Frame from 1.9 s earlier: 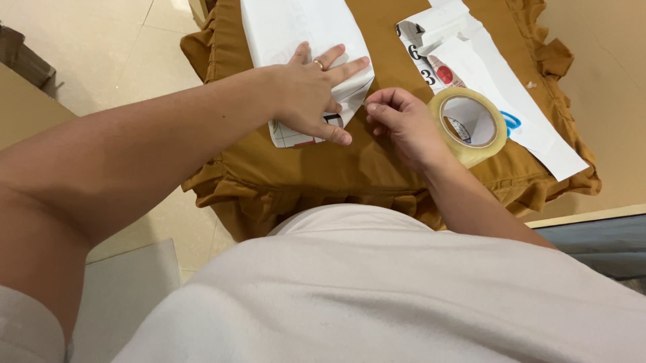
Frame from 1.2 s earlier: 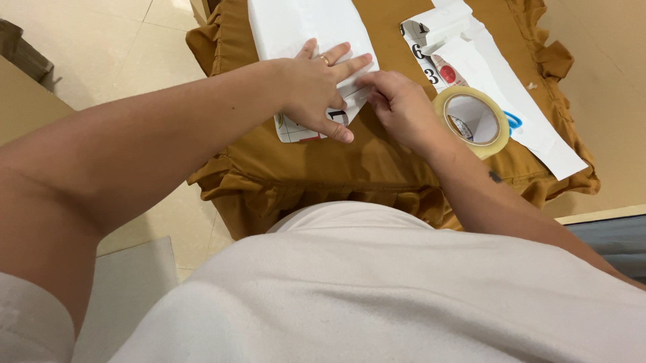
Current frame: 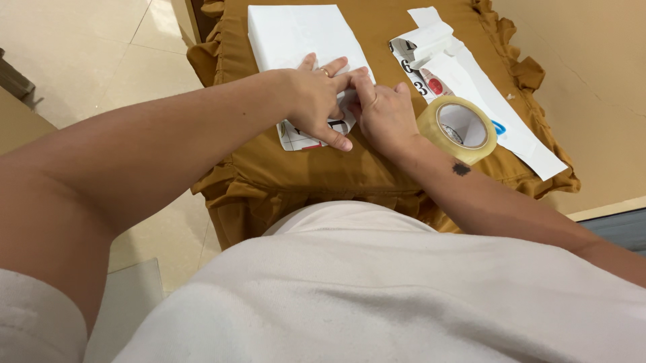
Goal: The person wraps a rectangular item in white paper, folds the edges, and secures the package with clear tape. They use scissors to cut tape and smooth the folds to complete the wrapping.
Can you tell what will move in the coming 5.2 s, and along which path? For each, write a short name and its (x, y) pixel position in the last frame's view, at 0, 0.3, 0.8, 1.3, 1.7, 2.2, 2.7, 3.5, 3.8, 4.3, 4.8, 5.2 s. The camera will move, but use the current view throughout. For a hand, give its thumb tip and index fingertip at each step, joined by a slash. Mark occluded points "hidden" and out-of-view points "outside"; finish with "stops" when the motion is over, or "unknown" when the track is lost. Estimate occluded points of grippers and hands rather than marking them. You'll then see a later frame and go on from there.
box wrapped in white paper: (307, 61) (308, 59) (308, 58) (306, 58) (308, 57) (308, 56) (310, 55) (308, 56) (306, 56) (307, 55) (307, 61) (334, 65)
left hand: (346, 149)/(329, 124) (347, 149)/(330, 125) (347, 149)/(332, 126) (347, 151)/(336, 124) (347, 148)/(336, 124) (346, 151)/(336, 124) (345, 148)/(336, 123) (343, 142)/(332, 122) (343, 143)/(331, 123) (343, 142)/(331, 123) (343, 144)/(333, 126) (345, 131)/(331, 131)
right hand: (354, 106)/(356, 81) (353, 106)/(357, 83) (352, 107)/(357, 88) (352, 106)/(363, 78) (363, 108)/(368, 75) (347, 106)/(365, 84) (347, 105)/(362, 84) (358, 95)/(362, 79) (368, 93)/(364, 79) (362, 94)/(364, 77) (354, 102)/(363, 82) (368, 111)/(364, 110)

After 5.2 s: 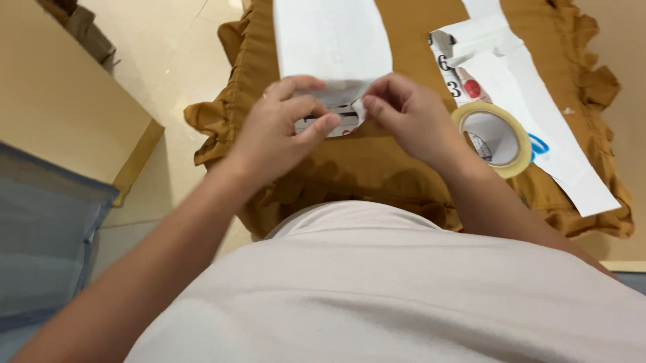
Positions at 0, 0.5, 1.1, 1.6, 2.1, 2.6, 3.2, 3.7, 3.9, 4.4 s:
box wrapped in white paper: (331, 50) (346, 63) (343, 63) (351, 52) (343, 50) (343, 57) (340, 59) (336, 53) (333, 52) (330, 51)
left hand: (337, 122)/(326, 122) (338, 144)/(321, 140) (293, 122)/(280, 122) (312, 98)/(301, 107) (304, 103)/(303, 104) (291, 97)/(302, 67) (297, 104)/(313, 77) (300, 108)/(314, 81) (302, 107)/(313, 80) (301, 107)/(309, 79)
right hand: (367, 101)/(365, 100) (357, 121)/(347, 153) (356, 105)/(353, 93) (334, 88)/(322, 59) (334, 89)/(311, 46) (334, 92)/(329, 36) (311, 127)/(328, 67) (324, 112)/(330, 53) (322, 118)/(343, 55) (327, 109)/(330, 50)

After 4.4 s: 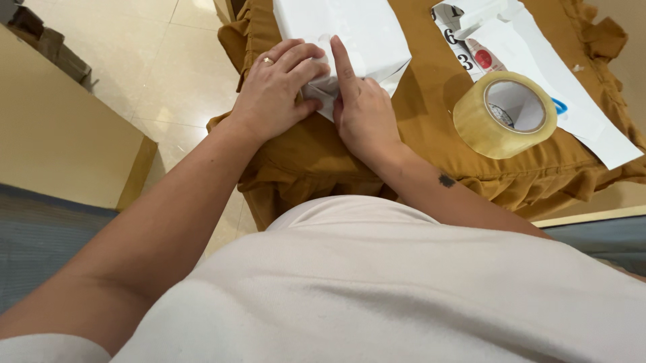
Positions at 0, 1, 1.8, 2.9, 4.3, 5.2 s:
box wrapped in white paper: (340, 42) (340, 53) (330, 48) (325, 48) (314, 42) (308, 44)
left hand: (314, 102)/(320, 73) (323, 110)/(324, 88) (311, 97)/(310, 86) (316, 88)/(309, 82) (301, 102)/(303, 81) (297, 104)/(301, 83)
right hand: (340, 101)/(341, 41) (337, 147)/(356, 76) (326, 146)/(341, 70) (329, 101)/(328, 35) (318, 101)/(321, 99) (314, 99)/(338, 100)

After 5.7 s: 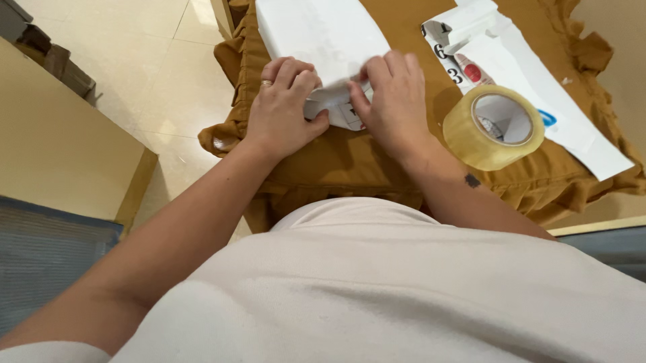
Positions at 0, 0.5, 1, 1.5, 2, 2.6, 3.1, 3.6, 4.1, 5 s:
box wrapped in white paper: (322, 48) (325, 48) (337, 59) (352, 66) (352, 56) (349, 59) stops
left hand: (321, 113)/(314, 87) (318, 103)/(314, 78) (315, 109)/(312, 84) (349, 136)/(340, 118) (351, 145)/(343, 115) (344, 143)/(340, 112) (343, 153)/(348, 135) (346, 136)/(340, 119) (344, 112)/(335, 114) (345, 112)/(331, 117)
right hand: (352, 89)/(362, 77) (356, 103)/(344, 66) (393, 80)/(379, 53) (403, 117)/(384, 104) (397, 120)/(381, 104) (407, 111)/(386, 95) (409, 127)/(381, 124) (389, 130)/(379, 103) (380, 128)/(381, 115) (375, 113)/(382, 113)

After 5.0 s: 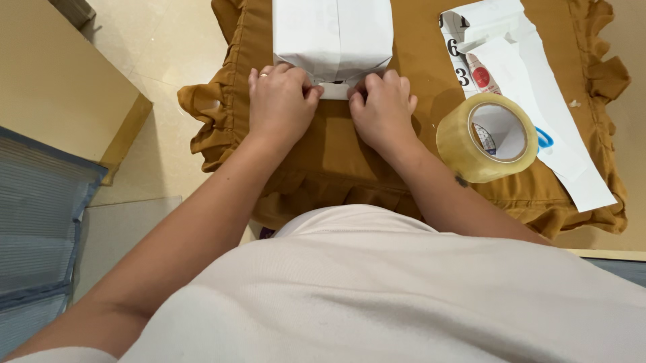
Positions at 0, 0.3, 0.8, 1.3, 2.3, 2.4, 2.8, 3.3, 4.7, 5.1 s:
left hand: (320, 89)/(305, 94) (318, 84)/(305, 87) (318, 82)/(305, 81) (319, 84)/(302, 82) (306, 89)/(315, 87) (307, 94)/(316, 90) (306, 95)/(306, 95) (316, 92)/(307, 89) (308, 71)/(318, 48) (309, 71)/(321, 51)
right hand: (352, 96)/(360, 97) (351, 93)/(362, 95) (356, 90)/(363, 88) (351, 89)/(360, 89) (350, 88)/(356, 82) (352, 90)/(353, 85) (345, 101)/(343, 86) (344, 94)/(345, 83) (347, 75)/(356, 60) (342, 82)/(357, 26)

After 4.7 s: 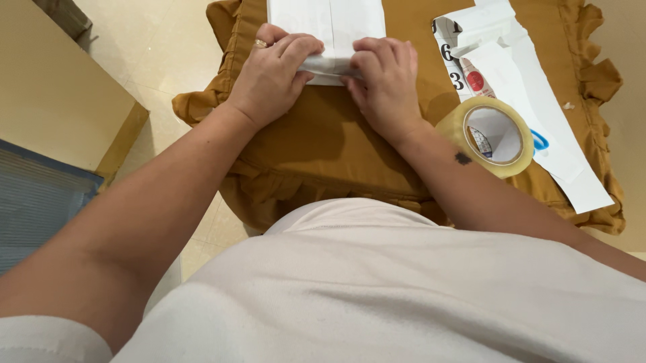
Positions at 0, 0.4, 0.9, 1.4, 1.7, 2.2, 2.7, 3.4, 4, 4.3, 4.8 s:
box wrapped in white paper: (327, 32) (329, 32) (330, 32) (367, 12) (356, 51) (353, 66) (340, 69) (349, 65) stops
left hand: (307, 73)/(317, 50) (308, 73)/(320, 53) (316, 76)/(312, 28) (349, 3)/outside (353, 5)/outside outside outside outside outside/(306, 17) outside outside
right hand: (347, 77)/(356, 61) (342, 84)/(356, 28) (340, 77)/(355, 29) (389, 17)/outside (401, 11)/outside (400, 15)/outside (371, 61)/(362, 4) (403, 62)/(410, 19) (437, 44)/(436, 1) (436, 41)/(434, 17) (429, 22)/outside

